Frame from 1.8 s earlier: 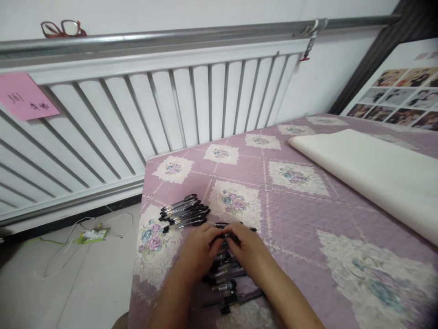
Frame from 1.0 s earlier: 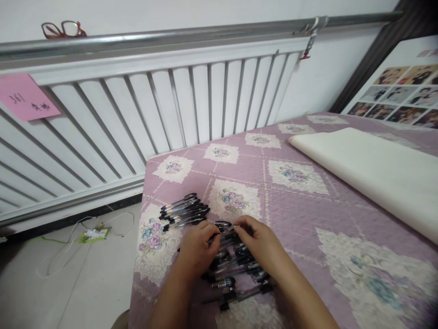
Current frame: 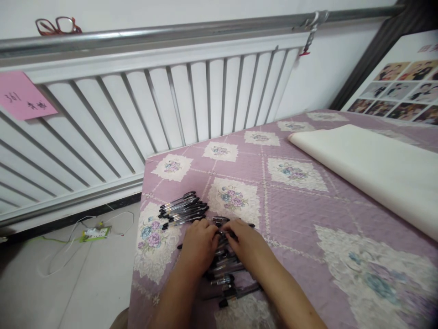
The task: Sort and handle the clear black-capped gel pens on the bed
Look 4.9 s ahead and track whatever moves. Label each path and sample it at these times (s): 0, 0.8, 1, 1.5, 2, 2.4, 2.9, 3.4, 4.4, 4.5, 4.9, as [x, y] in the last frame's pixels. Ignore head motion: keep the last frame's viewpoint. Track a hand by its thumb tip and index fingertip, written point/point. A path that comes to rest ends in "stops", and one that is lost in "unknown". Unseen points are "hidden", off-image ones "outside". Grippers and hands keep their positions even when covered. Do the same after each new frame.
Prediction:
clear black-capped gel pen: [211, 232] [185, 221] [184, 222] [185, 222] [184, 225] [184, 226] [185, 217] stops
left hand: [216, 234]/[218, 233] [189, 219]/[193, 216] [191, 221]/[194, 219] [191, 223]/[193, 221] [191, 224]/[192, 220] [192, 225]/[194, 221] [212, 227]/[217, 221] [218, 230]/[225, 223] [218, 229]/[222, 224] [218, 229]/[223, 222] [218, 228]/[223, 228]
right hand: [230, 235]/[222, 232] [227, 228]/[224, 228] [223, 236]/[219, 232] [223, 239]/[218, 235] [223, 236]/[215, 236] [221, 234]/[216, 234] [222, 224]/[220, 220] [225, 221]/[223, 221] [226, 220]/[227, 227] [226, 220]/[226, 228] [228, 226]/[222, 221]

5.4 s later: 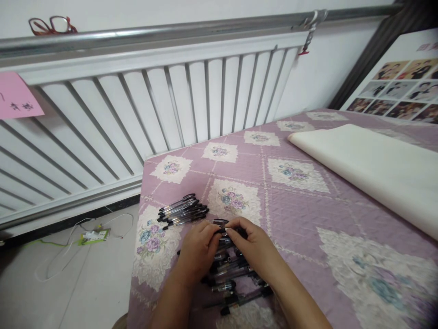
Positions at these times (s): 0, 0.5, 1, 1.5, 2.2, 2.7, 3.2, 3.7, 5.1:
left hand: [218, 232]/[223, 233] [219, 233]/[224, 234] [219, 233]/[224, 234] [218, 233]/[227, 227] [214, 231]/[224, 221] [218, 233]/[224, 226] [218, 234]/[223, 232] [216, 232]/[221, 231] [214, 229]/[221, 221]

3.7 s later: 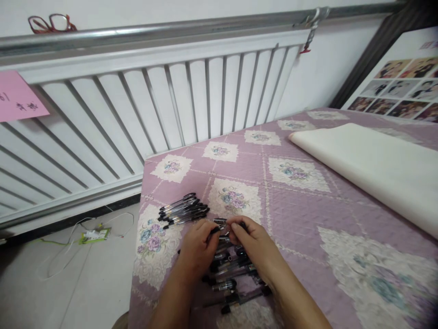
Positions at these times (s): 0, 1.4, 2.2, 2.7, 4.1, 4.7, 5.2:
clear black-capped gel pen: [216, 229] [217, 226] [216, 230] [193, 228] stops
left hand: [217, 231]/[222, 230] [215, 228]/[221, 220] [218, 231]/[224, 228] [199, 224]/[201, 222] [203, 225]/[206, 225] [205, 225]/[210, 221] [204, 226]/[208, 224]
right hand: [231, 222]/[226, 223] [227, 224]/[225, 226] [224, 227]/[220, 230] [232, 223]/[228, 217] [228, 226]/[222, 219] [223, 225]/[220, 217] [229, 221]/[225, 218]

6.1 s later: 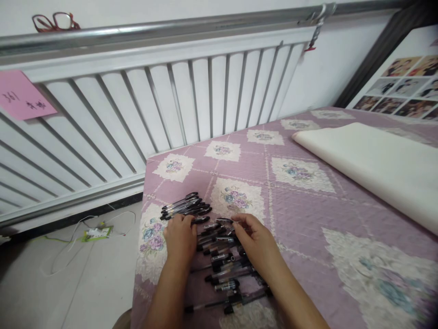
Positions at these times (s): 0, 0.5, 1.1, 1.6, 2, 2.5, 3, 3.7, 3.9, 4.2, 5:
left hand: [192, 224]/[193, 218] [191, 219]/[193, 215] [217, 228]/[220, 224] [221, 232]/[226, 226] [220, 231]/[224, 228] [220, 231]/[224, 227] [221, 232]/[225, 228] stops
right hand: [235, 222]/[231, 219] [236, 222]/[232, 219] [229, 223]/[226, 221] [228, 224]/[227, 224] [237, 218]/[235, 218] [230, 222]/[233, 231] [230, 228]/[227, 227] [231, 227]/[232, 233] stops

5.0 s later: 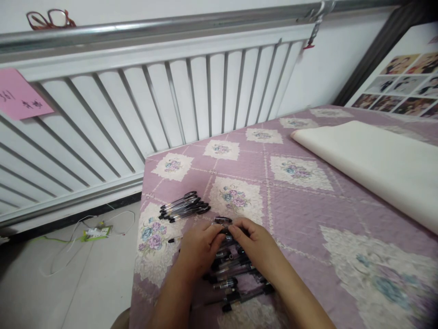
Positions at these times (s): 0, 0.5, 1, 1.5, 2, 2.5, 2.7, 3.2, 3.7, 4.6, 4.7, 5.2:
clear black-capped gel pen: [223, 230] [228, 237] [239, 299] [231, 324] [234, 314] [234, 317] [234, 317] [230, 324] [230, 318] [182, 216] stops
left hand: [221, 233]/[225, 230] [227, 239]/[232, 231] [236, 302]/[237, 305] outside/[232, 321] [226, 323]/outside [231, 325]/[232, 326] [231, 325]/[234, 319] outside/[230, 327] [225, 320]/[229, 318] [191, 218]/[190, 217] stops
right hand: [230, 226]/[228, 232] [236, 239]/[231, 235] [244, 296]/[245, 307] outside/[231, 328] [252, 318]/[240, 319] [272, 312]/[257, 308] [264, 310]/[252, 303] [268, 316]/[260, 316] [253, 311]/[248, 320] [249, 266]/[244, 271] stops

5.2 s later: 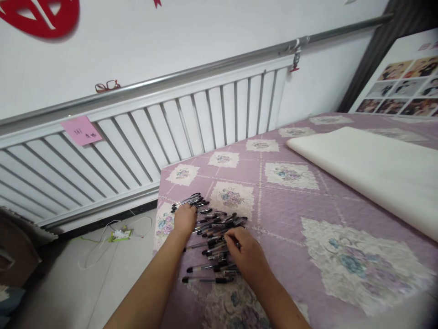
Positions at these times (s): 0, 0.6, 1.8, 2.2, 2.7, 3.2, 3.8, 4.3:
clear black-capped gel pen: [205, 280] [213, 257] [219, 264] [218, 268] [219, 269] [218, 268] [218, 273] [221, 281]
left hand: [195, 212]/[195, 212] [208, 266]/[212, 267] [216, 270]/[222, 272] [213, 273]/[220, 265] [216, 274]/[224, 280] [214, 275]/[223, 269] [218, 277]/[224, 279] [218, 288]/[228, 280]
right hand: [229, 236]/[225, 240] [220, 245]/[219, 251] [230, 249]/[231, 252] [220, 258]/[224, 267] [224, 267]/[216, 261] [222, 267]/[218, 260] [222, 268]/[224, 275] [236, 278]/[229, 276]

